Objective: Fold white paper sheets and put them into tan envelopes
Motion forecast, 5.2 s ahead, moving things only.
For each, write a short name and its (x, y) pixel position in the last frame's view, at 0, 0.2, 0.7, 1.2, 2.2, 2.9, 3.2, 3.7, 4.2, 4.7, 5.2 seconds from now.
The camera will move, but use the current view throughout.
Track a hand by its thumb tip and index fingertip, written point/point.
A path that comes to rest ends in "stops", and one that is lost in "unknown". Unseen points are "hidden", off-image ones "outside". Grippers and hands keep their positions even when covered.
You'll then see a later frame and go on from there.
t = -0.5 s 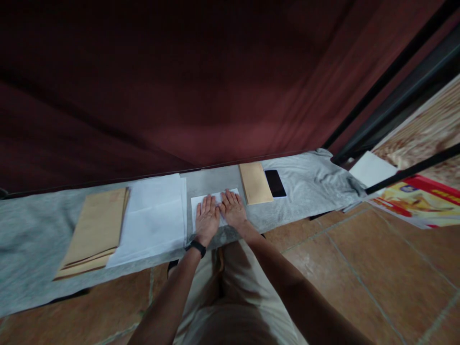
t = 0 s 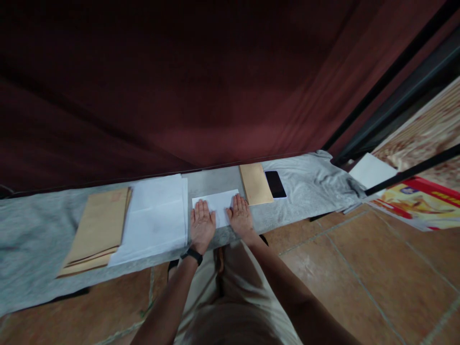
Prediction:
folded white paper sheet: (218, 211) (218, 211) (218, 210) (219, 200) hidden (217, 212) stops
left hand: (213, 214)/(205, 202) (213, 218)/(204, 206) (216, 231)/(209, 217) (227, 223)/(216, 205) (223, 232)/(227, 233) (216, 226)/(214, 213) (215, 218)/(213, 205) (211, 211)/(206, 199) (210, 217)/(203, 204) (210, 232)/(215, 221) (203, 235)/(214, 223)
right hand: (228, 210)/(235, 197) (231, 215)/(236, 202) (242, 215)/(244, 209) (233, 209)/(232, 213) unknown

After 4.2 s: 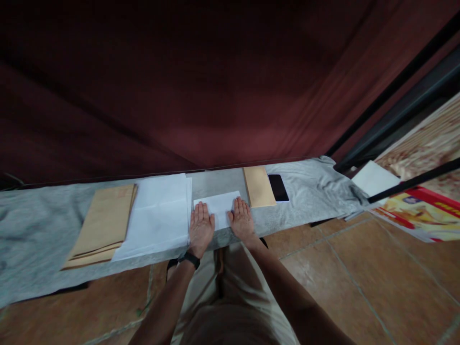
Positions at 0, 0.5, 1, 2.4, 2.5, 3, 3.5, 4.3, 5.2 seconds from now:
folded white paper sheet: (219, 211) (219, 211) (219, 212) (220, 211) (220, 211) (220, 211) (219, 211) (220, 211) (241, 210)
left hand: (213, 217)/(206, 204) (212, 232)/(217, 221) (205, 234)/(217, 224) (220, 212)/(219, 199) (219, 211)/(219, 199) (216, 209)/(212, 197) (213, 218)/(205, 206) (217, 237)/(212, 223) (221, 225)/(222, 222)
right hand: (229, 213)/(236, 200) (233, 220)/(240, 206) (235, 224)/(241, 210) (226, 210)/(226, 200) (222, 208)/(222, 199) (226, 207)/(229, 196) (234, 217)/(239, 203) (244, 214)/(245, 211) (235, 229)/(237, 231)

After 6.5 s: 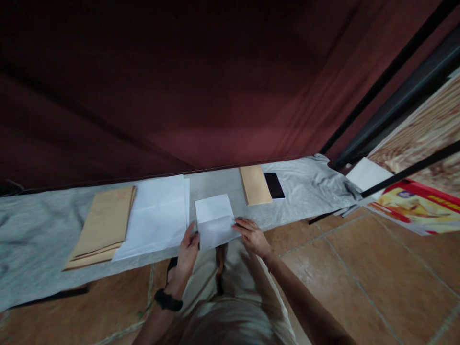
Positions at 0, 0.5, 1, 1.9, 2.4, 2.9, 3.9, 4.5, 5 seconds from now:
folded white paper sheet: (216, 219) (217, 218) (216, 212) (216, 210) stops
left hand: (199, 235)/(196, 225) (206, 245)/(213, 238) (203, 225)/(202, 230) (202, 216)/(199, 216) (201, 210)/(199, 211) (201, 208)/(197, 210) (201, 208)/(197, 208) (217, 213)/(211, 204) (212, 217)/(203, 206)
right hand: (242, 234)/(231, 229) (238, 234)/(229, 232) (232, 217)/(233, 221) (230, 210)/(234, 211) (229, 206)/(234, 206) (228, 203)/(234, 199) (214, 215)/(215, 204) (218, 216)/(215, 204) (227, 212)/(229, 200)

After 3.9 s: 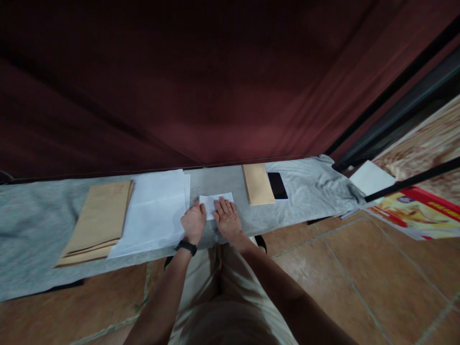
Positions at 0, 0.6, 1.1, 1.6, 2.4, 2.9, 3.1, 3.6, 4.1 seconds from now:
left hand: (202, 206)/(197, 206) (218, 212)/(212, 202) (213, 215)/(204, 203) (211, 217)/(202, 204) (219, 207)/(214, 198) (214, 212)/(207, 199) (212, 213)/(205, 201) (218, 219)/(205, 205) (222, 222)/(212, 206)
right hand: (215, 214)/(216, 202) (219, 214)/(217, 202) (229, 211)/(231, 199) (220, 210)/(220, 199) (217, 213)/(213, 200) (225, 209)/(226, 197) (229, 209)/(231, 197) (233, 209)/(233, 204) unknown

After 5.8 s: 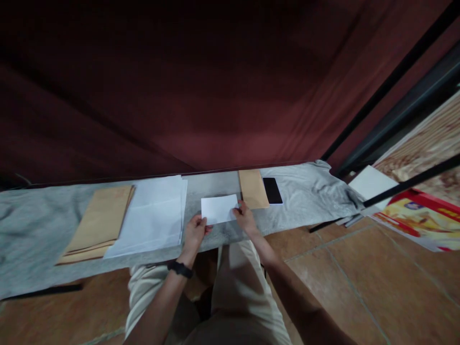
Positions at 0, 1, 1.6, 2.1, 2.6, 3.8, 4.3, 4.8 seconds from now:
left hand: (207, 219)/(206, 220) (203, 219)/(202, 217) (225, 214)/(222, 204) (213, 214)/(208, 202) (213, 215)/(210, 203) (219, 220)/(216, 208) (211, 220)/(206, 206) (222, 224)/(220, 210)

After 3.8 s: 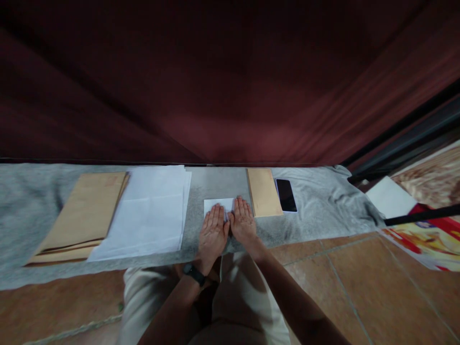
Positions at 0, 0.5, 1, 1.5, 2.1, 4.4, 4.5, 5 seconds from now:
left hand: (226, 224)/(223, 209) (217, 223)/(212, 207) (230, 230)/(228, 213) (225, 235)/(218, 216) (225, 220)/(225, 206) (207, 217)/(200, 202) stops
right hand: (231, 215)/(236, 201) (233, 220)/(235, 205) (229, 238)/(225, 222) (233, 239)/(234, 220) (231, 222)/(230, 208) (231, 224)/(220, 231) (228, 226)/(220, 232) (217, 218)/(213, 207)

